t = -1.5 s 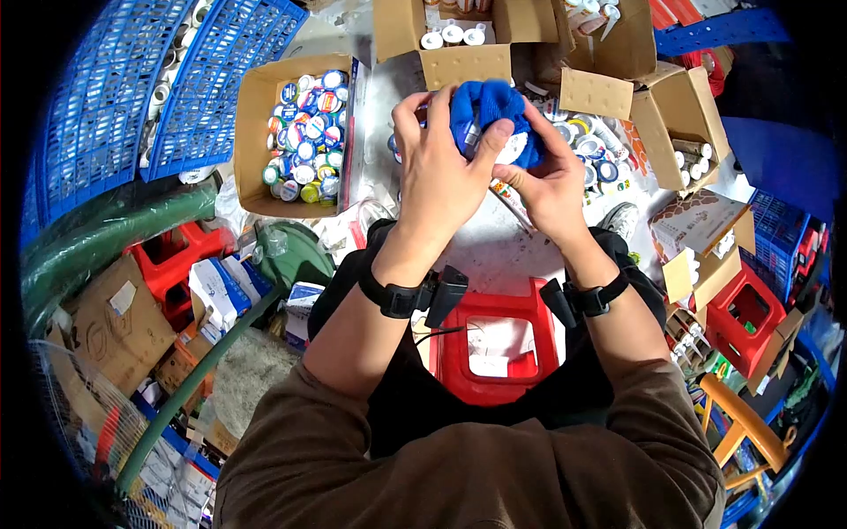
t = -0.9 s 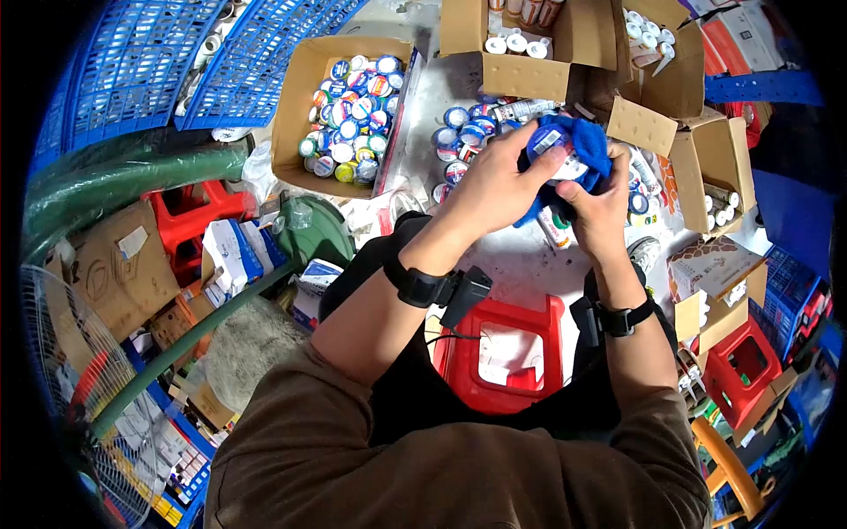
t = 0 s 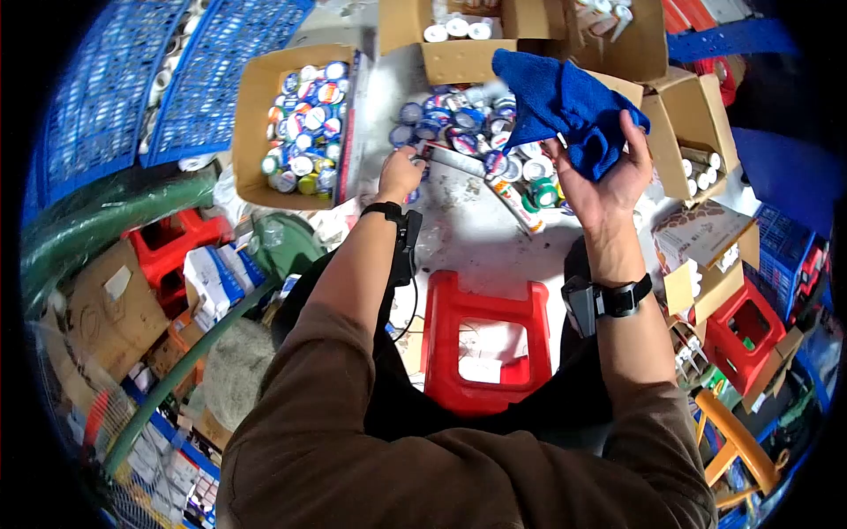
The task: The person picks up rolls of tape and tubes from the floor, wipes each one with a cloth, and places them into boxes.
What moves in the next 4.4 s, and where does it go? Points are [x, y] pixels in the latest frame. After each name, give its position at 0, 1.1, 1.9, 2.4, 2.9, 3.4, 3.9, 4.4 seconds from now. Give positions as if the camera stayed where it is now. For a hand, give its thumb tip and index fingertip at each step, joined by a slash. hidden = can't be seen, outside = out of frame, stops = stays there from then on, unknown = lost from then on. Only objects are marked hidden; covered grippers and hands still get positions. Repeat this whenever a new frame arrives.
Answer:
blue cloth: [572, 108] [663, 138] [740, 340] hidden hidden hidden hidden outside
orange and black sealant tube: [454, 160] [479, 160] [801, 340] [803, 390] hidden hidden hidden hidden
left hand: [423, 158]/[411, 149] [468, 139]/[450, 130] [708, 348]/[795, 345] [638, 472]/[640, 446] unknown
right hand: [627, 109]/[602, 93] [703, 155]/[689, 152] [767, 323]/[774, 288] unknown

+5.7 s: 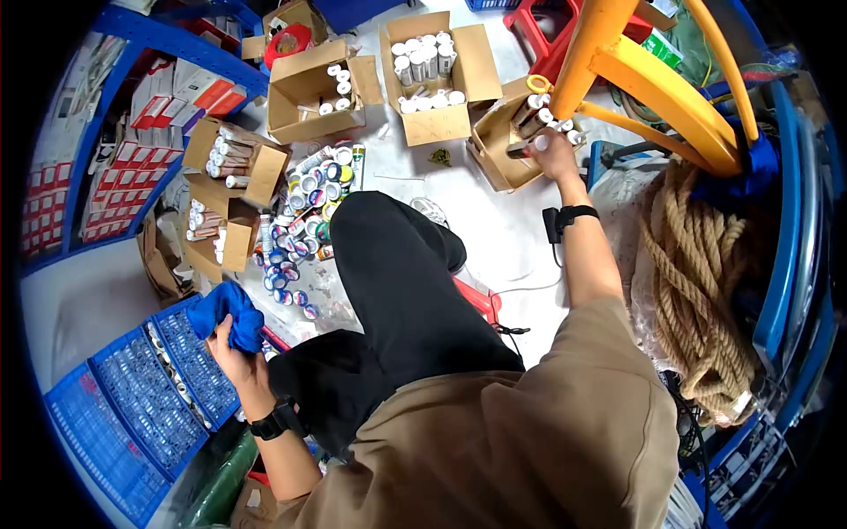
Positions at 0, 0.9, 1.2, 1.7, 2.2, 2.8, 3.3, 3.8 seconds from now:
blue cloth: [228, 315] [253, 293] [268, 304] [255, 306] [257, 286] [254, 281] [219, 266] [164, 359]
orange and black sealant tube: [529, 147] [515, 174] [484, 166] stops
blue tape roll with red label: hidden hidden hidden hidden hidden [337, 176] [214, 197] [203, 394]
left hand: [226, 314]/[217, 299] [255, 295]/[239, 275] [255, 308]/[257, 290] [235, 303]/[232, 289] [238, 293]/[241, 288] [243, 289]/[244, 279] [222, 297]/[220, 268] [134, 375]/[135, 334]
right hand: [528, 144]/[540, 130] [516, 174]/[516, 157] [489, 148]/[484, 142] [367, 172]/[355, 165] [336, 175]/[334, 171] [337, 175]/[337, 171] [216, 196]/[214, 184] [231, 390]/[199, 390]

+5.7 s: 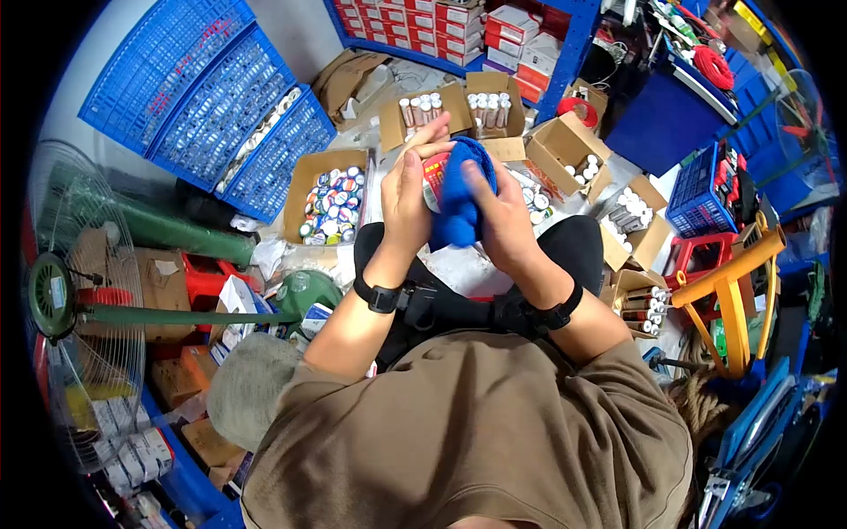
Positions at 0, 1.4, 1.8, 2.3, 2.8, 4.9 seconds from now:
blue cloth: [463, 192] [473, 130] [484, 143] [471, 140] [465, 135] [461, 138]
blue and white tape roll: hidden hidden hidden [414, 198] [442, 168] [355, 138]
left hand: [409, 148]/[457, 144] [393, 193]/[387, 192] [417, 193]/[402, 192] [417, 201]/[410, 192] [436, 171]/[435, 168] [361, 145]/[361, 154]
right hand: [460, 170]/[455, 149] [497, 116]/[479, 115] [510, 125]/[493, 126] [491, 128]/[483, 131] [473, 134]/[473, 138] [461, 138]/[454, 132]

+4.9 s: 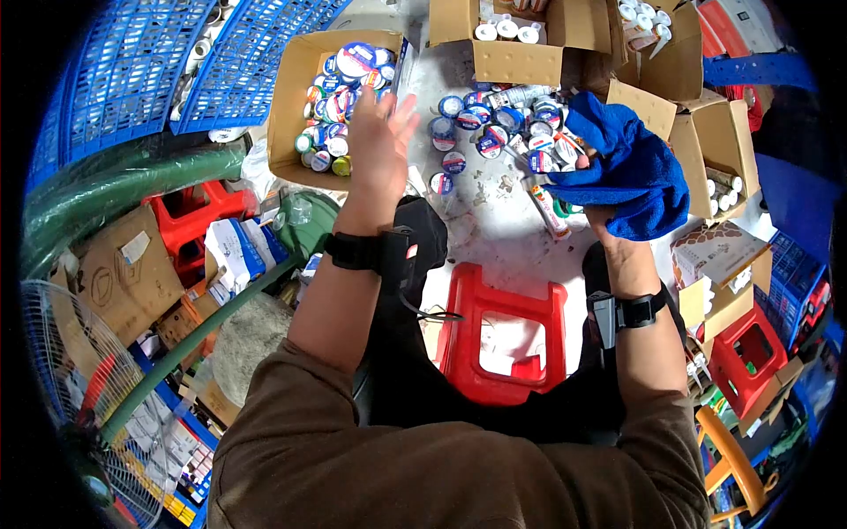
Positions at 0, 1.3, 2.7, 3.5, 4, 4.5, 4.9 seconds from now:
blue cloth: [625, 169] [754, 235] [664, 193] [648, 171] [644, 168] [638, 165] [643, 146]
white tape roll with blue and red label: hidden [547, 155] hidden [630, 144] [520, 111] [430, 99] hidden
left hand: [366, 86]/[372, 88] [561, 162]/[536, 144] [656, 182]/[655, 152] [629, 138]/[629, 129] [640, 153]/[642, 157] [403, 93]/[426, 96] [426, 116]/[422, 101]
right hand: [625, 168]/[614, 137] [768, 219]/[767, 188] [684, 175]/[685, 145] [685, 150]/[665, 137] [673, 138]/[651, 136] [683, 153]/[654, 124] [693, 153]/[668, 121]

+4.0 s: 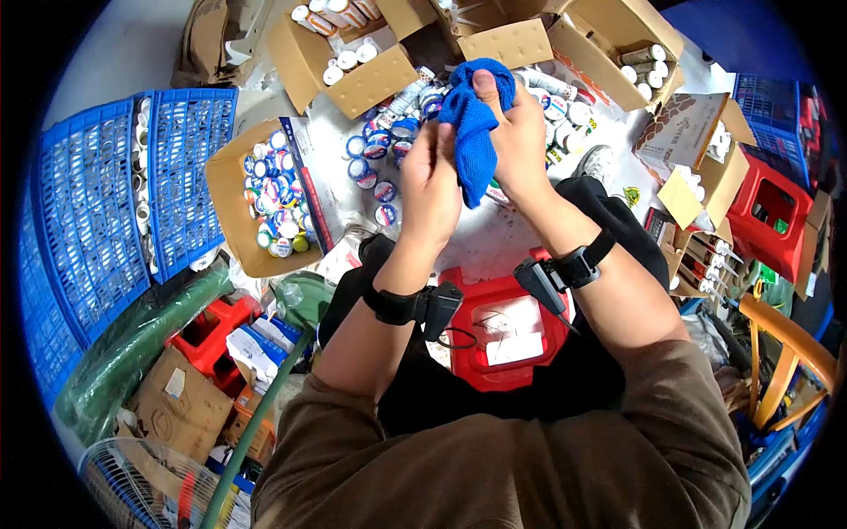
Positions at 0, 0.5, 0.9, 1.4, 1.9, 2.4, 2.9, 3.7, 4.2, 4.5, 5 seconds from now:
blue cloth: [474, 122] [477, 119] [458, 103] [530, 64] [625, 77] [507, 103] [453, 149] [454, 142] [423, 156] [410, 164] [421, 144]
white tape roll with blue and red label: [345, 151] [295, 177] hidden hidden hidden hidden hidden hidden hidden hidden hidden
white tape roll with blue and red label: hidden hidden hidden hidden [425, 130] [458, 137] [404, 132] [396, 118] [327, 179] [305, 202] hidden
left hand: [440, 120]/[464, 114] [273, 188]/[293, 176] [296, 194]/[294, 180] [427, 167]/[425, 162] [445, 135]/[431, 126] [459, 144]/[460, 131] [393, 135]/[374, 106] [347, 126]/[376, 105] [356, 144]/[404, 146] [273, 202]/[301, 190] [297, 201]/[306, 196]
right hand: [476, 72]/[470, 83] [515, 73]/[465, 69] [508, 69]/[465, 59] [559, 51]/[526, 28] [680, 66]/[627, 25] [503, 131]/[504, 75] [443, 154]/[421, 133] [448, 111]/[434, 102] [412, 155]/[399, 142] [414, 128]/[415, 124] [439, 93]/[413, 100]

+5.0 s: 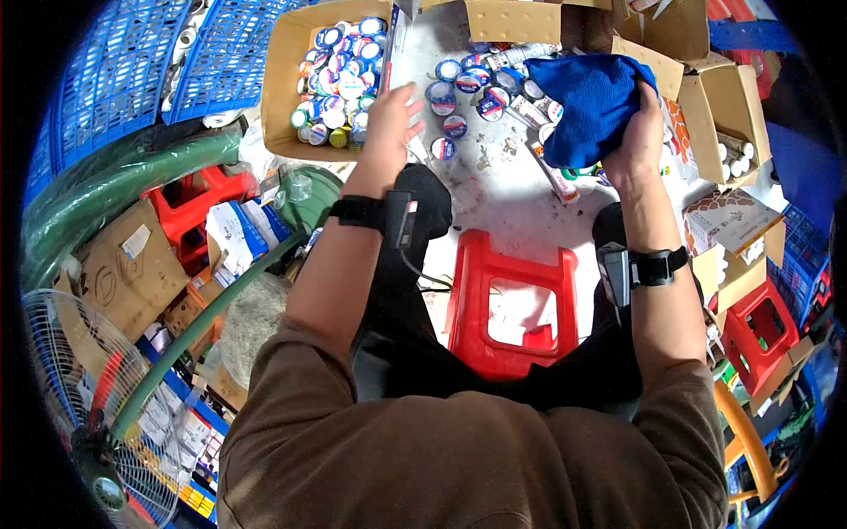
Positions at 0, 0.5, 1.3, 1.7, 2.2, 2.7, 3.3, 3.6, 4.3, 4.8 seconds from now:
blue cloth: [590, 103] [623, 103] [646, 115] [668, 126] [673, 135] [645, 132] [646, 100] [659, 105] [518, 92] [538, 93]
blue and white tape roll: [443, 148] [443, 148] [469, 156] [464, 165] [572, 149] hidden hidden hidden hidden [321, 75]
left hand: [403, 82]/[406, 84] [450, 147]/[435, 135] [472, 157]/[460, 149] [472, 168]/[461, 162] [576, 149]/[582, 130] [618, 140]/[624, 104] [607, 70]/[593, 66] [649, 95]/[647, 96] [475, 58]/[511, 68] [291, 93]/[316, 91]
right hand: [639, 76]/[605, 63] [675, 78]/[640, 61] [693, 98]/[659, 82] [704, 106]/[678, 89] [658, 168]/[636, 136] [631, 151]/[642, 101] [688, 110]/[631, 66] [680, 97]/[646, 77] [512, 137]/[504, 105] [551, 83]/[542, 66]

